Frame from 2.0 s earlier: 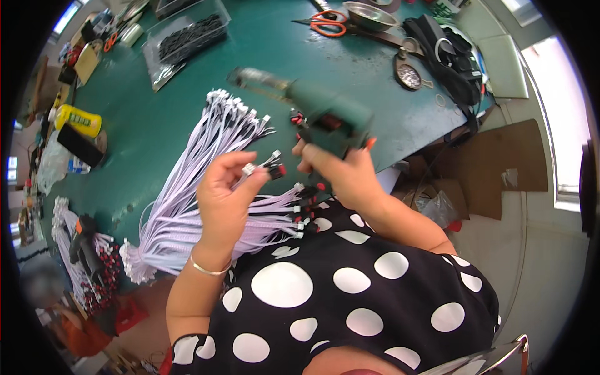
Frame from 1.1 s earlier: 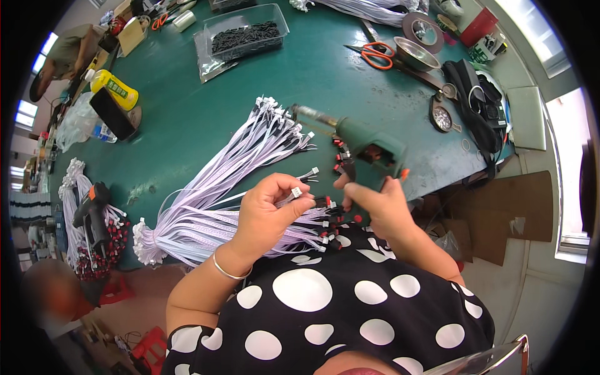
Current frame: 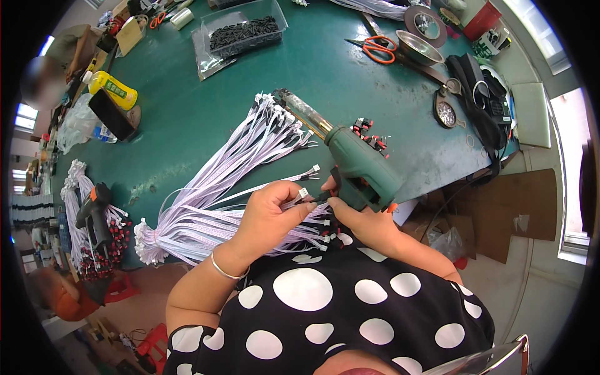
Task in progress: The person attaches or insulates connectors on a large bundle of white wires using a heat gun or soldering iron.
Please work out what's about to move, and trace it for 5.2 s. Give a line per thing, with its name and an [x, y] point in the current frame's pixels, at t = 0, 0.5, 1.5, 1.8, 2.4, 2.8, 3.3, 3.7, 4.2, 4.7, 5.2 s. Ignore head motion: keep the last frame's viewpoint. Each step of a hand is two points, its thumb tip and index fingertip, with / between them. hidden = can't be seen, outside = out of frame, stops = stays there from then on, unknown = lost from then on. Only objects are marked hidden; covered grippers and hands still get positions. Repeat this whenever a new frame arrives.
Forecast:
green soldering gun: [356, 162] [357, 176] [362, 171] [350, 184] [357, 183] [400, 250] [396, 246] [394, 246] [388, 176] [368, 173] [367, 181]
white ribbon wire with connector: [297, 197] [307, 199] [305, 204] [303, 203] [305, 199] [304, 187] [304, 186] [305, 186] [305, 209] [314, 211] [320, 204]
small black and red switch: [323, 197] [326, 197] [331, 198] [327, 200] [330, 194] [325, 181] [325, 179] [325, 180] [331, 204] [337, 208] [337, 209]
left hand: [309, 209]/[305, 203] [309, 203]/[306, 203] [315, 209]/[310, 205] [315, 209]/[308, 206] [317, 206]/[309, 203] [312, 196]/[307, 194] [313, 195]/[307, 194] [314, 195]/[308, 193] [314, 215]/[307, 214] [310, 216]/[306, 209] [322, 213]/[316, 207]
right hand: [332, 201]/[330, 185] [336, 198]/[331, 181] [335, 206]/[336, 187] [337, 213]/[330, 187] [341, 209]/[340, 178] [386, 250]/[391, 232] [379, 253]/[383, 235] [376, 248]/[379, 240] [359, 215]/[358, 188] [341, 216]/[341, 199] [340, 219]/[340, 203]

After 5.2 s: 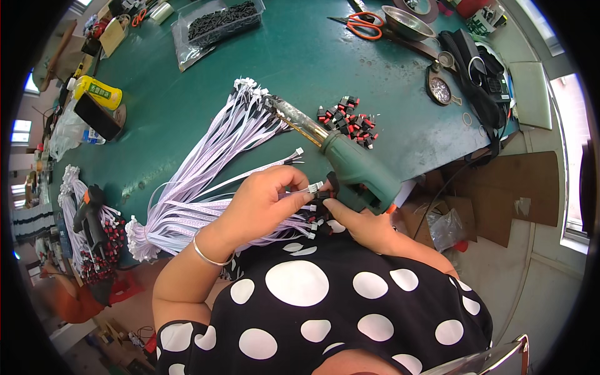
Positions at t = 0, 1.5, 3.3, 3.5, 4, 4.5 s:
green soldering gun: [354, 164] [414, 99] [331, 155] [332, 156] [329, 162] [325, 167]
white ribbon wire with connector: [290, 157] [289, 166] [287, 195] [286, 195] [284, 192] [284, 190]
small black and red switch: hidden [378, 162] [313, 193] stops
left hand: [307, 200]/[300, 193] [284, 169]/[283, 161] [292, 201]/[293, 202] [296, 203]/[292, 204] [296, 201]/[292, 202] [298, 201]/[297, 199]
right hand: [328, 205]/[327, 188] [380, 160]/[386, 139] [320, 201]/[313, 180] [321, 200]/[315, 176] [319, 206]/[314, 161] [318, 207]/[313, 166]

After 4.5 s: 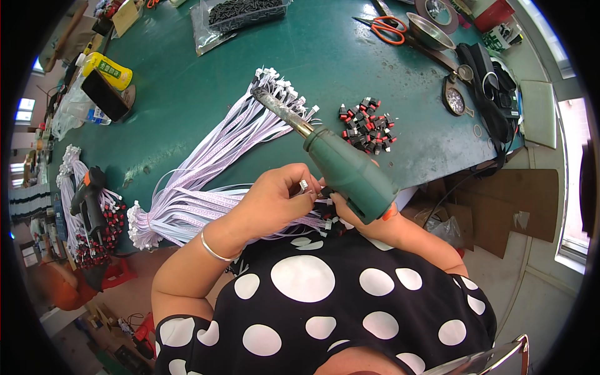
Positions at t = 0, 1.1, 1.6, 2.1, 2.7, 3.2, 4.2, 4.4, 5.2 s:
green soldering gun: [342, 166] [394, 230] [424, 210] [361, 140] [362, 144] [364, 152] [356, 143] [352, 145] [401, 231]
white ribbon wire with connector: [303, 186] [297, 161] [298, 166] [284, 172] [298, 176] [304, 174] [314, 184] [315, 185] [295, 164]
small black and red switch: [326, 191] [321, 159] [324, 166] [333, 179] [329, 180] [330, 184] [329, 184] [329, 184] [310, 163]
left hand: [313, 198]/[312, 196] [308, 173]/[305, 173] [309, 178]/[304, 177] [302, 183]/[300, 178] [311, 189]/[305, 157] [314, 187]/[311, 153] [317, 191]/[309, 191] [316, 193]/[309, 193] [298, 170]/[292, 172]
right hand: [331, 205]/[331, 163] [380, 234]/[381, 224] [392, 212]/[386, 197] [335, 185]/[335, 163] [331, 187]/[333, 169] [332, 193]/[333, 166] [336, 188]/[335, 165] [334, 187]/[333, 171] [381, 225]/[384, 203]

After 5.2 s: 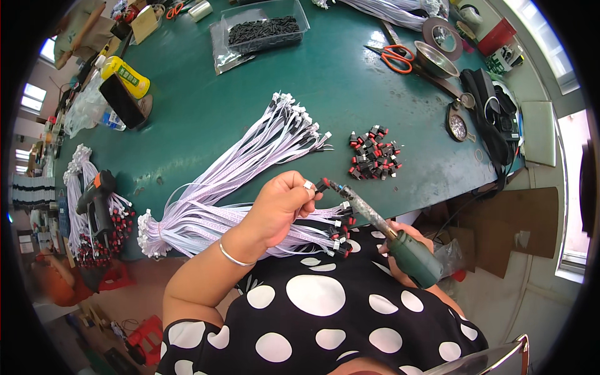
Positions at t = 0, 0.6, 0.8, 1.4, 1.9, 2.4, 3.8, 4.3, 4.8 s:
green soldering gun: [405, 251] [399, 253] [398, 252] [396, 254] [380, 167] [364, 154] [378, 167] [437, 147] [373, 153]
white ribbon wire with connector: [308, 186] [315, 188] [316, 187] [317, 186] [309, 195] [316, 193] [333, 202] [331, 237] hidden
small black and red switch: [322, 185] [330, 185] [330, 184] [331, 183] [326, 194] [334, 201] [345, 210] hidden hidden
left hand: [311, 191]/[305, 193] [320, 192]/[314, 196] [321, 192]/[314, 197] [320, 192]/[315, 194] [313, 198]/[309, 200] [318, 198]/[317, 202] [331, 209]/[324, 209] [323, 243]/[326, 237] [306, 214]/[307, 202]
right hand: [386, 245]/[390, 225] [386, 259]/[386, 246] [387, 256]/[388, 244] [384, 259]/[385, 249] [354, 206]/[353, 187] [341, 197]/[341, 182] [354, 210]/[351, 199] [421, 164]/[433, 139] [388, 156]/[391, 122]

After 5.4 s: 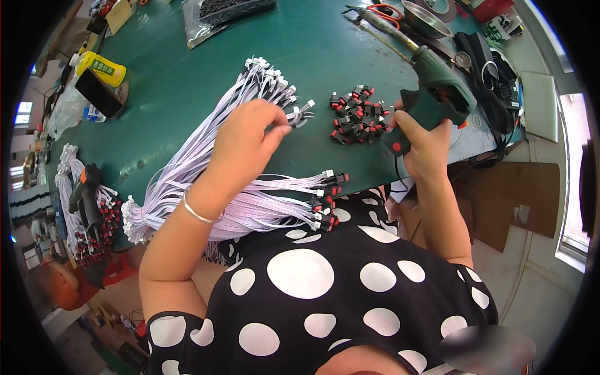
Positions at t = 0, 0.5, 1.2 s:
green soldering gun: [434, 84] [383, 102] [359, 119]
white ribbon wire with connector: [289, 118] [296, 145] [294, 162]
small black and red switch: hidden [350, 148] [327, 163]
left hand: [280, 130]/[276, 127] [293, 155]/[297, 143] [298, 177]/[294, 169]
right hand: [396, 117]/[405, 88] [356, 151]/[359, 115] [332, 169]/[330, 151]

